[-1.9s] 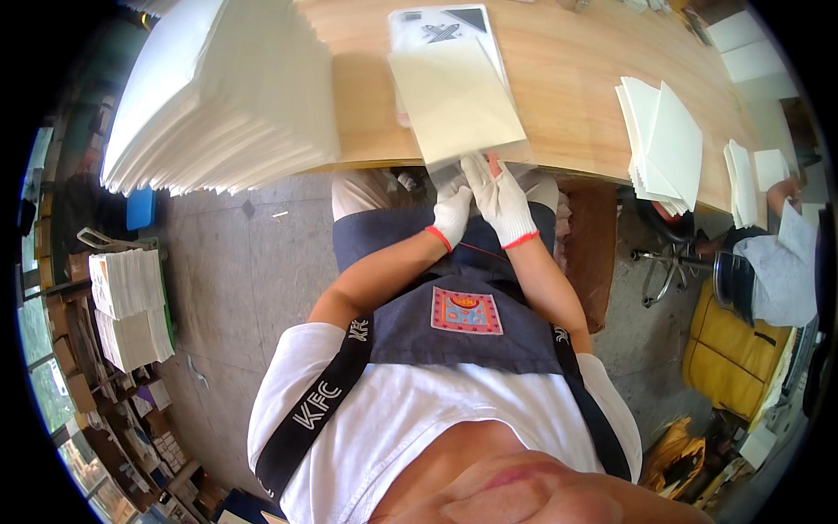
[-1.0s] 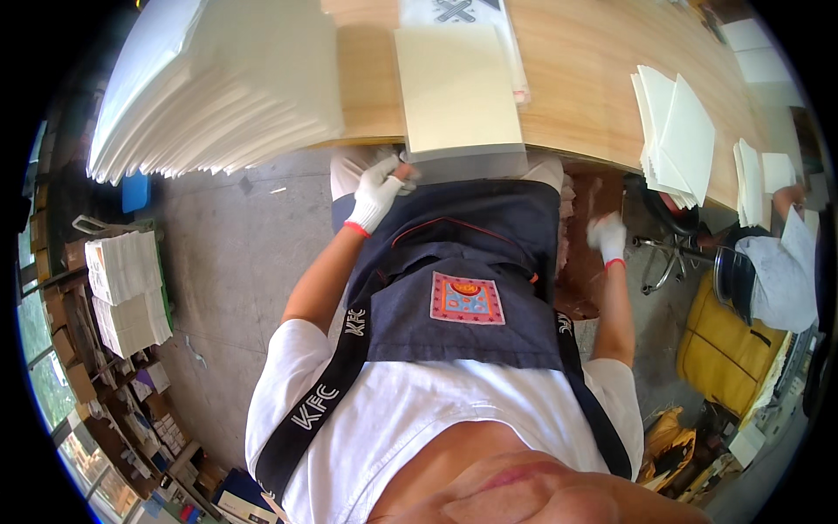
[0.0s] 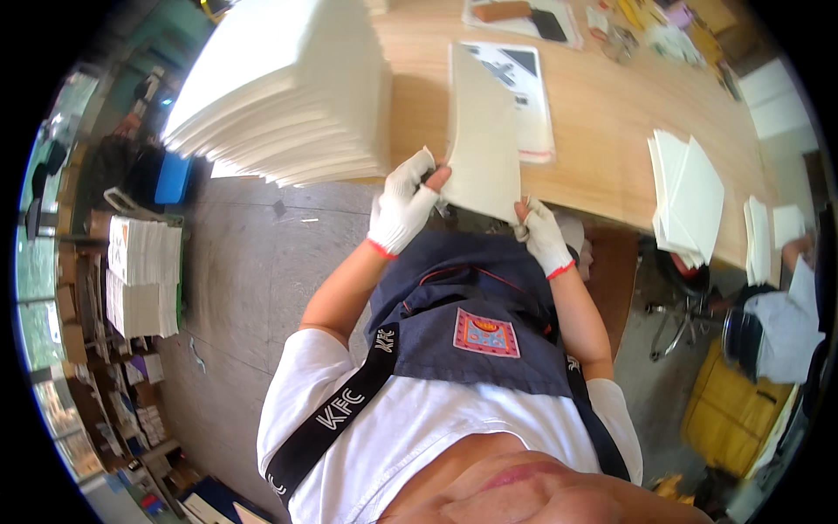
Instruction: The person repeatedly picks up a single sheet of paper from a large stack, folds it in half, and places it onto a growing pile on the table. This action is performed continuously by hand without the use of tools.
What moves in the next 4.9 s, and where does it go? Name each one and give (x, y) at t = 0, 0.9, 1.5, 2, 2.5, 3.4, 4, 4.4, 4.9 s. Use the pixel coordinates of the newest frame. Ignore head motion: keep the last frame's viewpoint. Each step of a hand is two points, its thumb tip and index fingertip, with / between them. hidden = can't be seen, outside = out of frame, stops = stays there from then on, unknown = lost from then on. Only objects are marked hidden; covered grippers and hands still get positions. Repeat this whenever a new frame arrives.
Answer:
cream folded paper: (482, 138) (249, 36) stops
clear printed plastic sleeve: (482, 138) (249, 36) stops
cream folded paper: (699, 196) (699, 196) (699, 198) (669, 167) (537, 194) (515, 175) (496, 136) (489, 140) (486, 147)
clear printed plastic sleeve: (524, 102) (524, 102) (524, 102) (524, 102) (513, 97) (508, 130) (498, 143) (490, 148) (488, 154)
left hand: (443, 170)/(437, 171) (293, 209)/(298, 202) (442, 212)/(451, 205) (463, 139)/(474, 128) (455, 123)/(462, 121) (510, 203)/(513, 197) (460, 205)/(466, 207) (450, 211)/(454, 217) (451, 205)/(449, 206)
right hand: (518, 203)/(515, 206) (571, 139)/(558, 140) (712, 247)/(704, 255) (700, 229)/(695, 217) (590, 237)/(582, 229) (559, 233)/(553, 222) (493, 213)/(488, 204) (547, 220)/(542, 218) (546, 222)/(551, 207)

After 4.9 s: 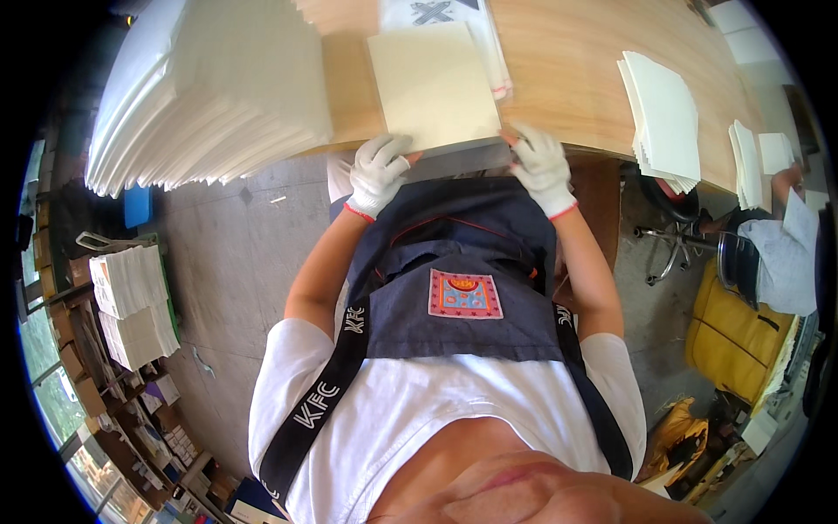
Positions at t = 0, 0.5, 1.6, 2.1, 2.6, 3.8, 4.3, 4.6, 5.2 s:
cream folded paper: (435, 89) (427, 94) (131, 63) stops
clear printed plastic sleeve: (436, 97) (427, 94) (131, 63) stops
cream folded paper: (664, 115) (664, 115) (664, 115) (667, 123) (658, 141) (498, 138) (442, 78) (439, 75) (441, 83)
clear printed plastic sleeve: hidden (449, 32) (449, 32) (449, 32) (449, 32) (438, 51) (444, 83) (441, 82) (443, 91)
left hand: (408, 157)/(405, 160) (387, 145)/(386, 149) (239, 202)/(238, 190) (412, 127)/(421, 113) (409, 89)/(425, 78) (441, 108)/(449, 96) (456, 162)/(462, 156) (416, 157)/(424, 156) (399, 168)/(401, 168)
right hand: (515, 159)/(518, 142) (507, 136)/(514, 145) (531, 94)/(520, 104) (663, 167)/(656, 171) (670, 196)/(667, 187) (540, 194)/(533, 181) (490, 135)/(475, 124) (454, 162)/(446, 153) (599, 204)/(598, 205)

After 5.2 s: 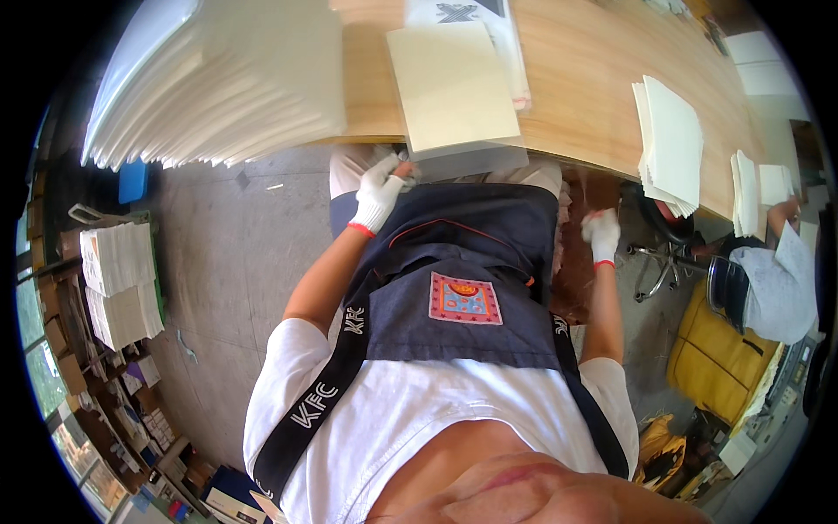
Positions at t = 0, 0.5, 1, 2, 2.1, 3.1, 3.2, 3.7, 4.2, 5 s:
cream folded paper: (453, 86) (443, 94) (440, 90) (139, 38) stops
clear printed plastic sleeve: (454, 94) (441, 94) (439, 90) (139, 38) stops
cream folded paper: (673, 139) (673, 139) (673, 139) (673, 139) (673, 139) (596, 147) (535, 162) (521, 140) (513, 143) (447, 81)
clear printed plastic sleeve: hidden hidden (482, 42) (482, 42) (482, 42) (482, 42) (482, 42) (472, 41) (459, 49) (449, 89)
left hand: (404, 168)/(405, 168) (407, 156)/(396, 162) (397, 133)/(393, 124) (287, 188)/(287, 176) (320, 187)/(322, 175) (406, 80)/(422, 68) (407, 78)/(421, 66) (421, 84)/(443, 77) (439, 112)/(420, 89) (453, 167)/(459, 163)
right hand: (595, 214)/(594, 216) (498, 151)/(508, 143) (496, 139)/(488, 150) (567, 129)/(558, 129) (612, 168)/(607, 160) (633, 205)/(624, 180) (595, 203)/(581, 180) (554, 193)/(550, 178) (549, 199)/(544, 185) (482, 156)/(468, 150)

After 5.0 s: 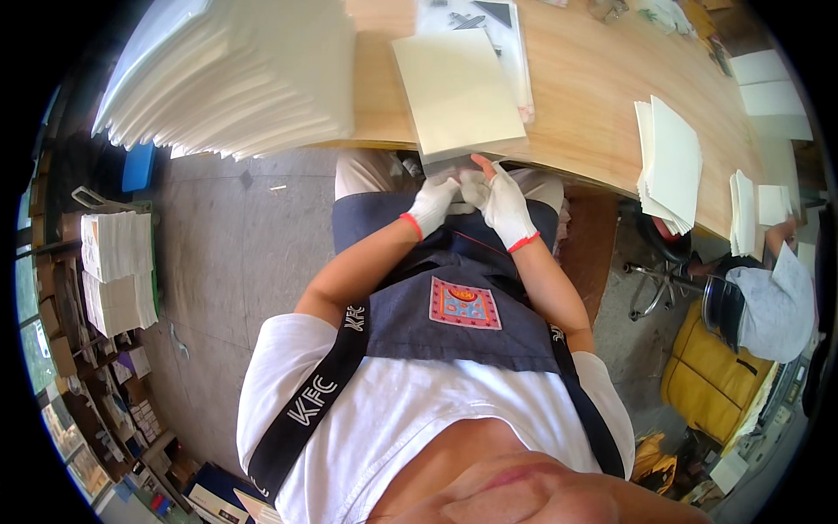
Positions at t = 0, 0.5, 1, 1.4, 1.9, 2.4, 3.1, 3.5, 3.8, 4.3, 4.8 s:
cream folded paper: (458, 92) (454, 94) (450, 102) (441, 105) (329, 30) (171, 4) stops
clear printed plastic sleeve: (460, 98) (456, 100) (451, 110) (442, 105) (324, 31) (171, 4) stops
cream folded paper: (676, 160) (676, 160) (676, 160) (676, 160) (676, 160) (676, 160) (671, 163) (663, 184) (578, 166) (520, 153) (523, 151)
left hand: (458, 177)/(464, 174) (415, 171)/(421, 176) (410, 173)/(410, 170) (396, 150)/(391, 151) (209, 131)/(195, 102) (123, 146)/(124, 119) (444, 106)/(450, 86) (441, 102)/(457, 93) (426, 92)/(442, 83) (434, 86)/(449, 80) (440, 117)/(447, 99)
right hand: (487, 168)/(474, 161) (454, 187)/(453, 182) (532, 194)/(530, 168) (506, 145)/(517, 147) (449, 64)/(445, 83) outside/(337, 15) (658, 197)/(650, 196) (656, 234)/(652, 228) (622, 225)/(612, 201) (551, 207)/(547, 190) (549, 210)/(545, 194)

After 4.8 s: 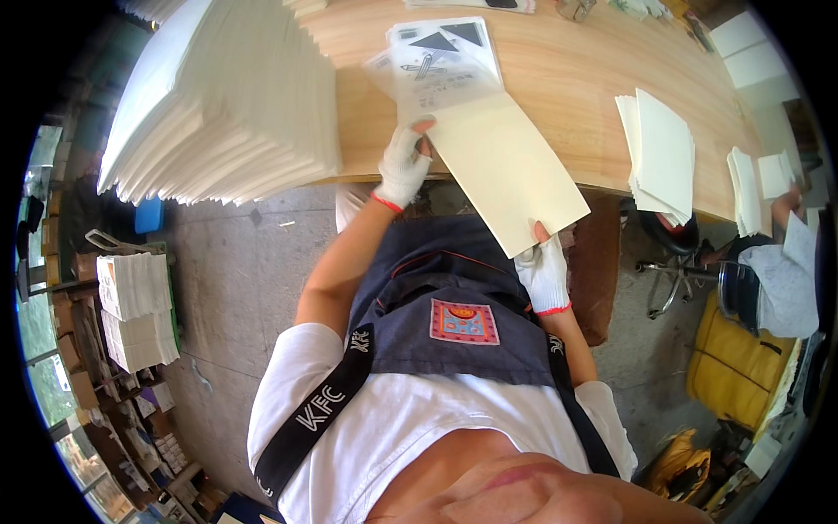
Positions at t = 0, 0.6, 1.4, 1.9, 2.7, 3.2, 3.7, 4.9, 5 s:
cream folded paper: (505, 168) (469, 153) (447, 118) (441, 125) (439, 130) (433, 136) (176, 70) (155, 70) (155, 70)
clear printed plastic sleeve: (439, 84) (455, 114) (449, 124) (444, 132) (441, 138) (433, 136) (178, 68) (155, 70) (155, 70)
left hand: (424, 144)/(428, 127) (474, 204)/(472, 192) (418, 195)/(424, 200) (405, 201)/(412, 203) (416, 201)/(408, 200) (391, 184)/(390, 184) (104, 176)/(97, 146) (432, 144)/(430, 121) (431, 142)/(428, 117)
right hand: (540, 222)/(536, 206) (493, 203)/(489, 195) (447, 204)/(451, 204) (434, 211)/(438, 203) (514, 209)/(505, 179) (508, 178)/(512, 184) (319, 28)/(328, 64) (644, 188)/(639, 191) (640, 193)/(633, 196)

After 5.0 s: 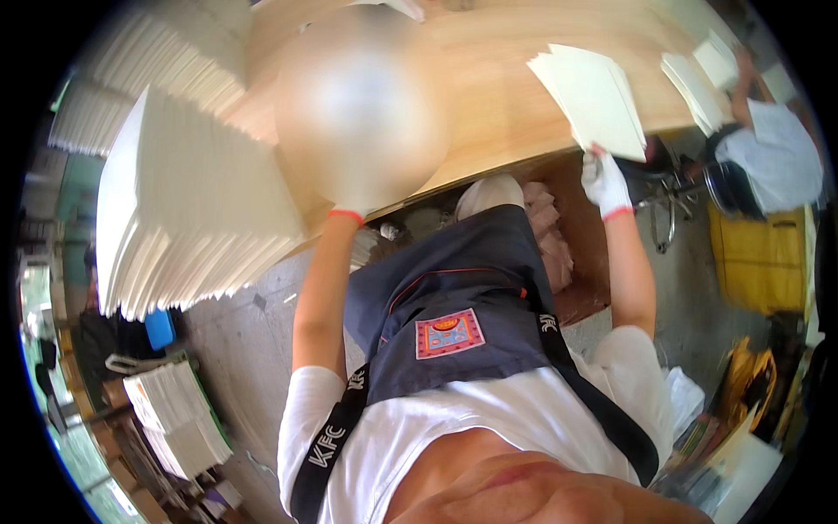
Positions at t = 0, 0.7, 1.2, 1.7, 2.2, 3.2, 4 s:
cream folded paper: (600, 102) (472, 206) (455, 180) (431, 189) (381, 153) (375, 163) (367, 160)
clear printed plastic sleeve: (354, 112) (354, 112) (354, 124) (346, 136) (373, 163) (360, 176) (352, 168)
left hand: (380, 179)/(369, 157) (372, 173)/(377, 154) (357, 167)/(369, 147) (389, 178)/(386, 166) (431, 221)/(435, 213) (367, 247)/(365, 242) (351, 208)/(356, 207)
right hand: (591, 143)/(586, 148) (549, 200)/(527, 189) (518, 207)/(509, 197) (493, 222)/(482, 218) (442, 191)/(431, 189) (566, 231)/(565, 223) (455, 168)/(464, 173)

